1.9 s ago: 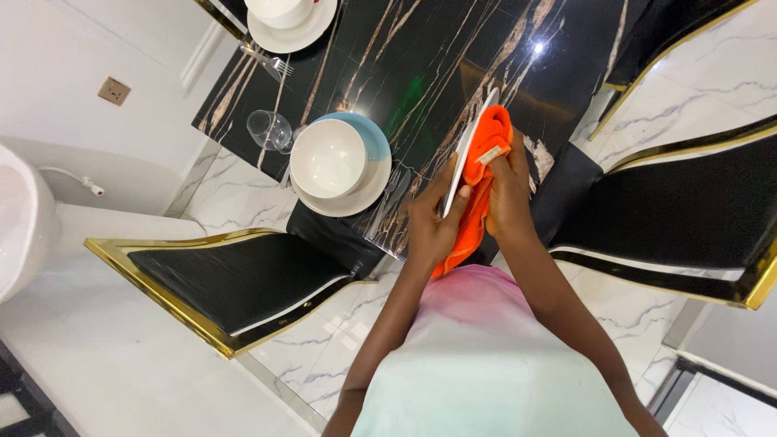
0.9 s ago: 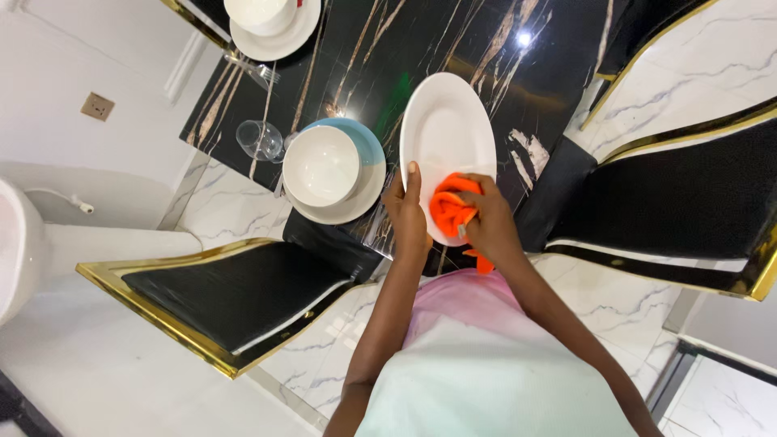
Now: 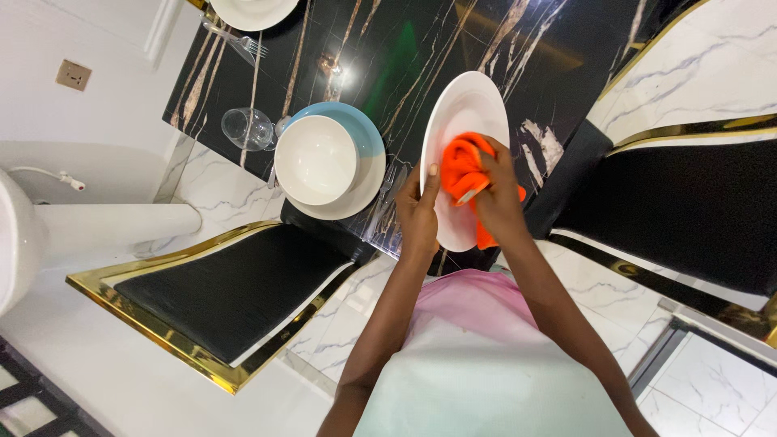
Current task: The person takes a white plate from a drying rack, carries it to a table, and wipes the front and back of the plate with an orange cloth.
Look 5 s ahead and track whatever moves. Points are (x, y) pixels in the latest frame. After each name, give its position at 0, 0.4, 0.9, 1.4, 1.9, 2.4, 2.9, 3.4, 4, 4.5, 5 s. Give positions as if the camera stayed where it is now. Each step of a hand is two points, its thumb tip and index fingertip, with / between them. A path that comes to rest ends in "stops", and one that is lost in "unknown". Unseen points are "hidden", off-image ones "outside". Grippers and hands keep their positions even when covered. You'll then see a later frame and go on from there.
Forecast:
large white plate: (464, 160) (452, 122) (465, 129) (474, 173) (459, 162) (446, 198) (443, 190) (460, 181) (444, 167) (440, 151) (441, 147)
orange cloth: (467, 172) (474, 168) (463, 165) (514, 156) (464, 223) (472, 173) (485, 149) (475, 156) (474, 159) (478, 182) (450, 208)
left hand: (432, 165)/(434, 151) (411, 136)/(418, 128) (415, 162)/(422, 146) (436, 202)/(436, 178) (413, 188)/(422, 174) (415, 212)/(415, 188) (410, 213)/(414, 190) (431, 204)/(427, 172) (402, 192)/(409, 191) (369, 186)/(390, 171) (364, 180)/(387, 163)
right hand: (470, 174)/(463, 144) (478, 193)/(453, 171) (455, 185)/(453, 170) (507, 146)/(537, 106) (462, 239)/(456, 208) (456, 204)/(440, 189) (477, 141)/(502, 102) (460, 163)/(481, 117) (446, 171)/(465, 122) (444, 204)/(450, 174) (401, 243)/(389, 220)

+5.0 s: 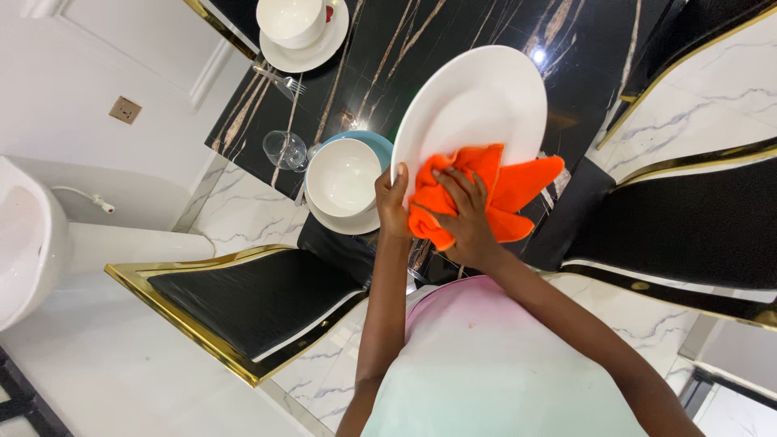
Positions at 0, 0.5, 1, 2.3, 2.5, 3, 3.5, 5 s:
large white plate: (469, 141) (473, 146) (457, 123) (482, 201) (483, 177) (468, 137) (466, 179) (490, 153)
orange cloth: (476, 195) (488, 177) (503, 177) (526, 141) (538, 158) (482, 214) (536, 155) (515, 191)
left hand: (401, 167)/(420, 157) (419, 163)/(429, 174) (395, 161)/(412, 140) (458, 195)/(463, 181) (449, 193)/(451, 172) (429, 193)/(432, 191) (444, 173)/(446, 147) (451, 192)/(447, 186)
right hand: (430, 229)/(421, 205) (447, 202)/(433, 168) (495, 173)/(505, 147) (511, 179)/(483, 172) (543, 147)/(539, 135) (494, 176)/(497, 166) (526, 175)/(516, 153) (498, 192)/(516, 175)

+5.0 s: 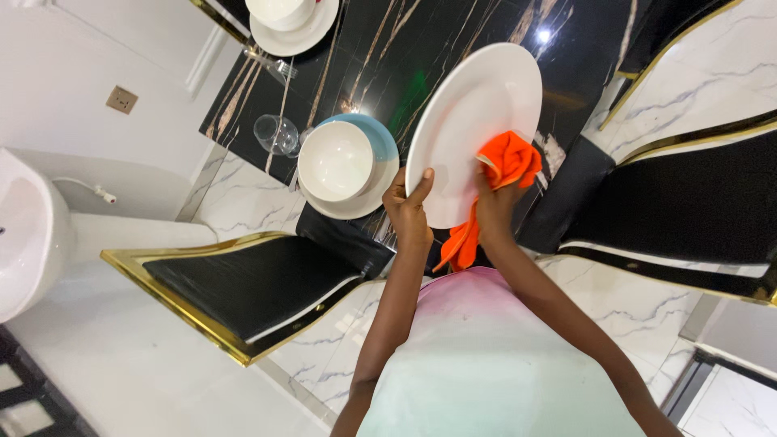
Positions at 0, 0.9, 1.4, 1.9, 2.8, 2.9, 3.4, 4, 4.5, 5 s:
large white plate: (474, 134) (486, 131) (487, 147) (458, 122) (458, 123) (460, 127) (455, 116) (446, 111) (460, 120) (466, 128)
orange cloth: (501, 172) (507, 130) (518, 118) (502, 136) (487, 143) (506, 127) (512, 132) (498, 128) (489, 184) (489, 205)
left hand: (432, 173)/(429, 167) (441, 165)/(437, 149) (450, 160)/(450, 152) (400, 140)/(417, 144) (406, 138)/(419, 161) (407, 143)/(423, 153) (389, 137)/(410, 158) (383, 149)/(388, 182) (395, 154)/(409, 160) (381, 166)/(397, 157)
right hand: (484, 173)/(502, 156) (480, 149)/(488, 138) (509, 121)/(514, 94) (488, 134)/(503, 96) (466, 154)/(481, 118) (488, 131)/(503, 92) (495, 143)/(506, 116) (504, 136)/(508, 102) (488, 216)/(455, 204) (486, 227)/(467, 226)

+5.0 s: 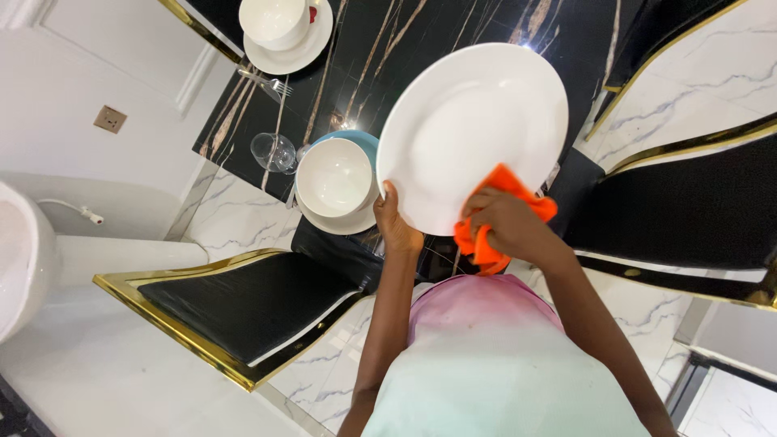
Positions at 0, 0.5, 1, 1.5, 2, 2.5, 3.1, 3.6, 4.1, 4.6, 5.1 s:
large white plate: (472, 140) (473, 133) (478, 136) (458, 124) (454, 122) (492, 140) (502, 148) (496, 149) (487, 157) (485, 158) (479, 157)
orange cloth: (498, 216) (463, 222) (465, 227) (506, 204) (478, 198) (466, 190) (455, 175) (445, 180) (455, 174) (488, 164) (506, 150)
left hand: (389, 178)/(403, 169) (379, 183)/(405, 162) (375, 193)/(397, 169) (363, 195)/(385, 161) (367, 192)/(384, 160) (390, 194)/(410, 164) (399, 196)/(423, 168) (389, 195)/(419, 166) (394, 203)/(414, 178) (399, 198)/(417, 176) (402, 198)/(414, 173)
right hand: (496, 238)/(477, 237) (454, 238)/(441, 237) (430, 242)/(416, 240) (532, 212)/(504, 185) (493, 199)/(484, 166) (444, 202)/(442, 179) (438, 183)/(422, 157) (423, 186)/(398, 162) (447, 179)/(429, 143) (483, 157)/(490, 113) (507, 130)/(534, 90)

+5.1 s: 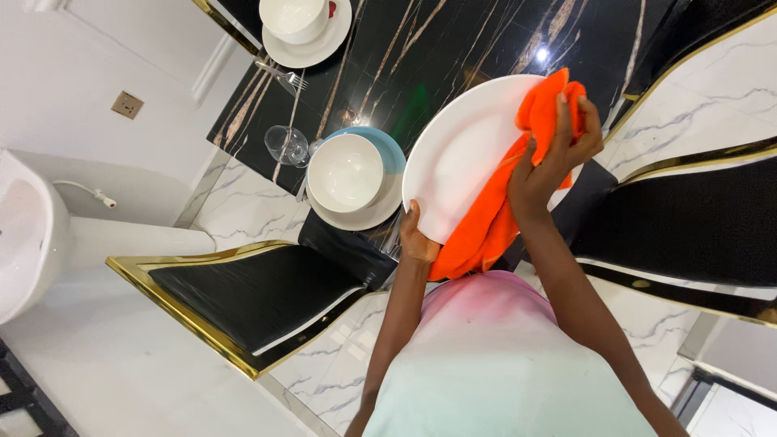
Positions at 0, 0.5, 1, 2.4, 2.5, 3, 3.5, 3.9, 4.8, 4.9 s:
large white plate: (492, 164) (492, 167) (465, 140) (465, 121) (474, 127) (484, 145) (487, 129) (481, 142) (479, 159) (484, 161)
orange cloth: (520, 158) (515, 161) (501, 171) (493, 182) (468, 195) (484, 193) (462, 196) (511, 159) (520, 167) (521, 167)
left hand: (413, 200)/(426, 176) (410, 199)/(429, 180) (384, 194)/(402, 164) (376, 189)/(395, 154) (380, 185)/(401, 155) (389, 195)/(412, 164) (389, 184)/(419, 155) (393, 193)/(413, 164) (389, 206)/(409, 168) (391, 205)/(414, 171)
right hand: (522, 138)/(551, 100) (517, 151)/(517, 103) (503, 187)/(496, 141) (468, 194)/(442, 154) (457, 204)/(429, 169) (469, 196)/(443, 160) (446, 210)/(422, 181) (520, 149)/(517, 97) (525, 161)/(520, 118) (509, 162)/(503, 117)

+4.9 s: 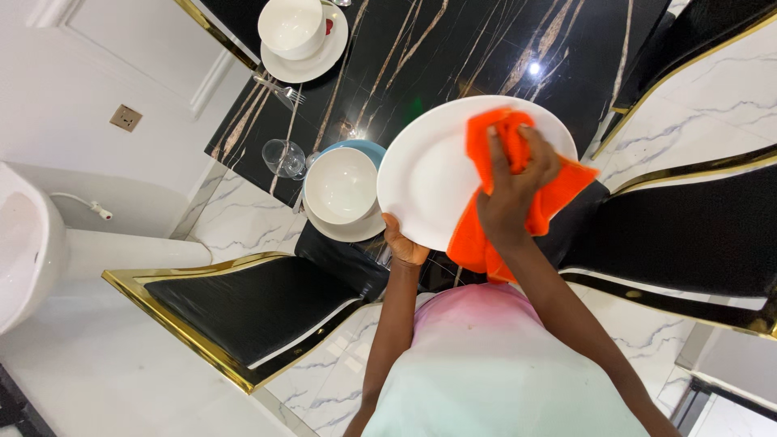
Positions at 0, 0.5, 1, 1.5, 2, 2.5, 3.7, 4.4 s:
large white plate: (476, 174) (465, 161) (479, 175) (448, 161) (466, 169) (440, 146) (453, 202) (465, 223)
orange cloth: (510, 180) (480, 215) (489, 178) (473, 201) (461, 193) (478, 199) (527, 209) (525, 207)
left hand: (385, 217)/(407, 184) (376, 212)/(400, 178) (386, 223)/(408, 192) (368, 224)/(385, 185) (377, 230)/(396, 189) (360, 222)/(377, 179) (386, 212)/(396, 205) (447, 226)/(445, 212)
right hand: (499, 175)/(491, 133) (463, 227)/(441, 201) (466, 172)/(451, 139) (472, 208)/(453, 188) (430, 194)/(411, 176) (471, 206)/(477, 175) (516, 185)/(521, 167) (517, 189)/(510, 173)

